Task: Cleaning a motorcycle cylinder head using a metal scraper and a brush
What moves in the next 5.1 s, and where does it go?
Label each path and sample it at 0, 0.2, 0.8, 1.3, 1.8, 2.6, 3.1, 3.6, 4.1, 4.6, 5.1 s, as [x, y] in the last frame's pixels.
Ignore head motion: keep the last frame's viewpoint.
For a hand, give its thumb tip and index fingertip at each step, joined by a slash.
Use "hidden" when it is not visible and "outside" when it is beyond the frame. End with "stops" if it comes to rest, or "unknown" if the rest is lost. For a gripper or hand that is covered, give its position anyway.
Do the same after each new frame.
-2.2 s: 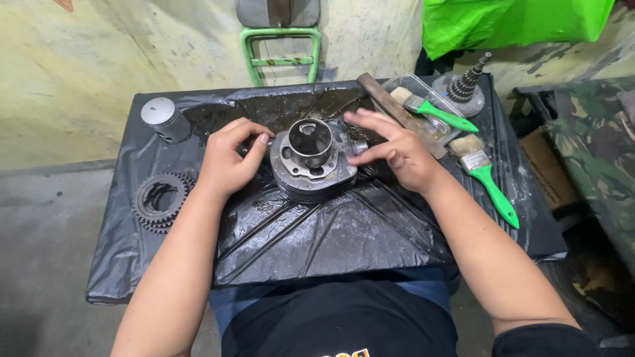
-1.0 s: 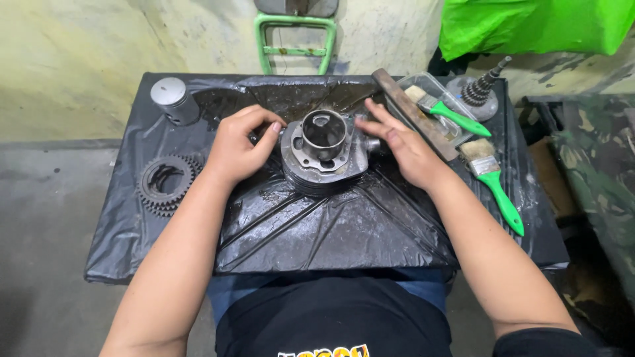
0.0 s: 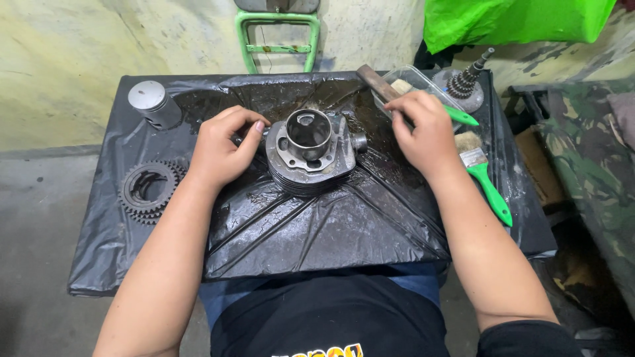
flat rusty metal scraper: [394, 101] [398, 105] [392, 104] [388, 101] [416, 53] [391, 85] [362, 135] [336, 171] [344, 157] [340, 158] [341, 164]
right hand: [392, 111]/[386, 110] [404, 110]/[405, 107] [414, 105]/[412, 110] [398, 112]/[397, 95] [437, 81]/[425, 70] [412, 96]/[393, 89] [378, 144]/[364, 129] [346, 177]/[358, 141] [350, 167]/[375, 135] [344, 169]/[373, 140] [343, 173]/[370, 142]

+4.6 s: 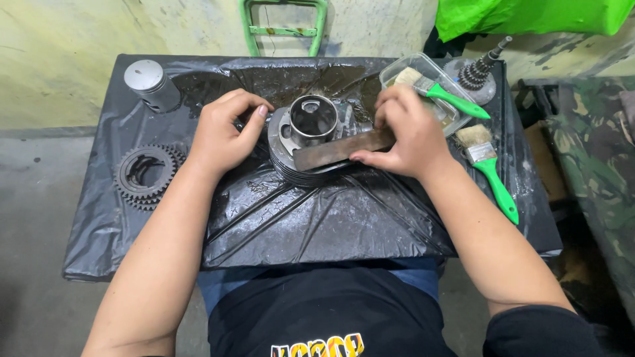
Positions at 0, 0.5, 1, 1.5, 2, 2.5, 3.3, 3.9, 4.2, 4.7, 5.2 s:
finned metal engine cylinder: [312, 140] [312, 140] [312, 140] [314, 141] [315, 140] [315, 140] [313, 141] [315, 142] [317, 141] [323, 144] [331, 147]
flat rusty metal scraper: [347, 149] [347, 156] [379, 114] [378, 83] [417, 75] [420, 91] [416, 95] stops
left hand: [264, 106]/[271, 107] [262, 103]/[268, 106] [282, 136]/[278, 86] [313, 145]/[298, 96] [315, 146]/[297, 97] [313, 147]/[299, 96] [317, 147]/[303, 85] [321, 146]/[304, 101] [324, 145]/[304, 99] [313, 126]/[296, 94] [320, 131]/[304, 100]
right hand: [350, 160]/[381, 131] [348, 164]/[378, 133] [396, 121]/[409, 106] [390, 111]/[402, 91] [425, 96]/[436, 81] [424, 109]/[434, 92] [367, 148]/[358, 121] [365, 130]/[368, 122] [366, 132]/[368, 136] [377, 128]/[375, 124] [386, 121]/[389, 124]

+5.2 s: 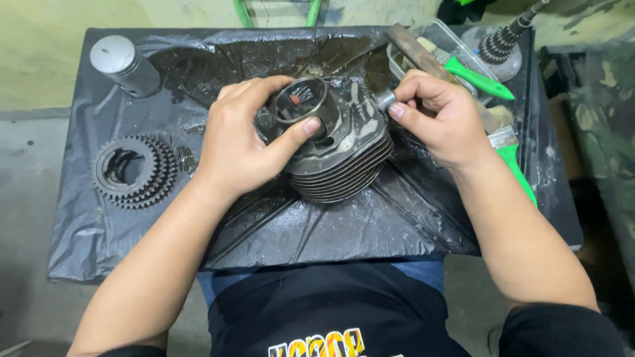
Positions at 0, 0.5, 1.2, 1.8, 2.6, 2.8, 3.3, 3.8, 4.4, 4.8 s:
finned metal engine cylinder: [327, 139] [328, 134] [315, 136] [307, 137] [304, 136] [303, 137] [308, 125] [309, 114] [313, 119] [319, 110]
left hand: [313, 124]/[294, 85] [307, 101]/[297, 75] [290, 101]/[287, 67] [287, 97]/[288, 63] [293, 192]/[233, 61] [293, 215]/[251, 123] [273, 181]/[254, 109] [274, 173]/[256, 99] [266, 170]/[263, 103] [273, 166]/[262, 101]
right hand: [391, 107]/[395, 111] [398, 96]/[393, 101] [378, 126]/[377, 126] [368, 141]/[366, 107] [370, 137]/[367, 107] [369, 135]/[366, 106] [373, 122]/[374, 93] [375, 111]/[375, 85] [378, 109]/[376, 88] [388, 96]/[381, 81]

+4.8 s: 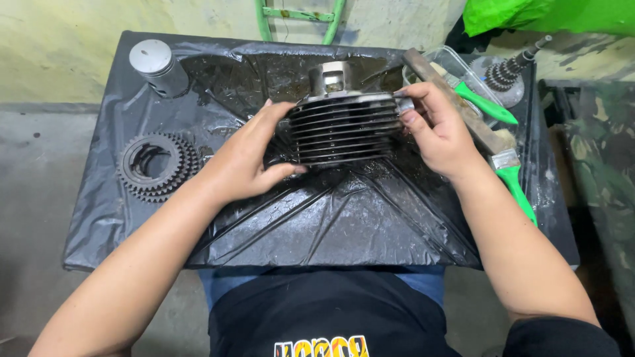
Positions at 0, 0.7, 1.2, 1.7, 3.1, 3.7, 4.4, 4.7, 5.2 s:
finned metal engine cylinder: [343, 119] [344, 136] [347, 125] [344, 118] [338, 116] stops
left hand: [296, 168]/[294, 107] [298, 129]/[297, 135] [307, 111]/[308, 136] [304, 99]/[305, 131] [318, 173]/[313, 79] [309, 163]/[301, 81] [302, 162]/[294, 84] [302, 161]/[296, 86] [290, 151]/[281, 76]
right hand: [407, 111]/[400, 97] [400, 105]/[392, 119] [399, 100]/[395, 122] [413, 91]/[396, 119] [386, 150]/[372, 133] [361, 148]/[351, 137] [367, 166]/[373, 153] [364, 166]/[365, 152] [389, 135]/[388, 127]

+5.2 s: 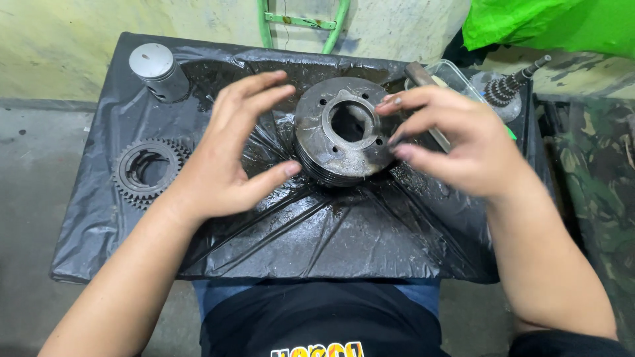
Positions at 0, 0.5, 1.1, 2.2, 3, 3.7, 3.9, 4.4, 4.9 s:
finned metal engine cylinder: [346, 130] [346, 130] [350, 131] [347, 139] [345, 146] stops
left hand: [298, 167]/[291, 91] [292, 137]/[285, 78] [293, 119]/[296, 111] [286, 125]/[289, 100] [315, 210]/[289, 110] [323, 211]/[296, 110] [319, 210]/[299, 107] [275, 94]/[284, 95] [256, 85]/[263, 78]
right hand: [396, 151]/[395, 143] [420, 84]/[412, 73] [413, 140]/[415, 109] [399, 208]/[395, 179] [407, 137]/[398, 114] [404, 140]/[382, 121] [413, 140]/[385, 126] [495, 86]/[485, 85] [516, 181]/[533, 174]

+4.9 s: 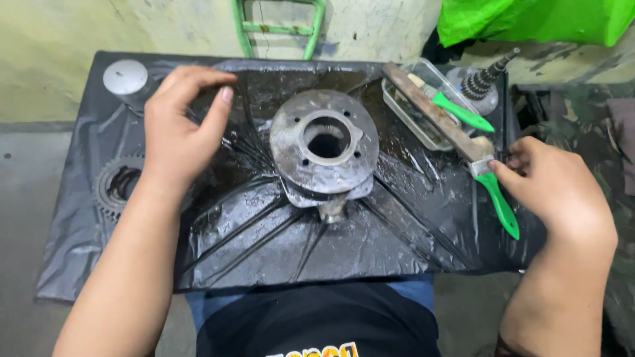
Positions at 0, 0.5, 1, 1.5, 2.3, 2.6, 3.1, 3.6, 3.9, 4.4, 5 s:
wide green-handled paintbrush: [489, 183] [482, 188] [565, 112] [408, 123] [350, 138] [355, 87] outside [326, 66] [365, 41] [377, 96] [466, 1]
left hand: [225, 90]/[231, 82] [220, 87]/[231, 86] [227, 88]/[239, 89] [225, 92]/[235, 93] [226, 96]/[238, 96] [228, 98]/[239, 98] [225, 95]/[235, 94] [225, 95]/[235, 91] [225, 96]/[235, 92] [228, 97]/[238, 92] [231, 96]/[240, 94]
right hand: [494, 167]/[511, 159] [488, 194]/[506, 165] [573, 112]/[573, 93] [448, 96]/[448, 74] [411, 72]/[415, 89] [400, 33]/[409, 49] outside/[386, 5] [350, 30]/[357, 44] [396, 9]/[402, 28] [424, 42]/[428, 64] outside

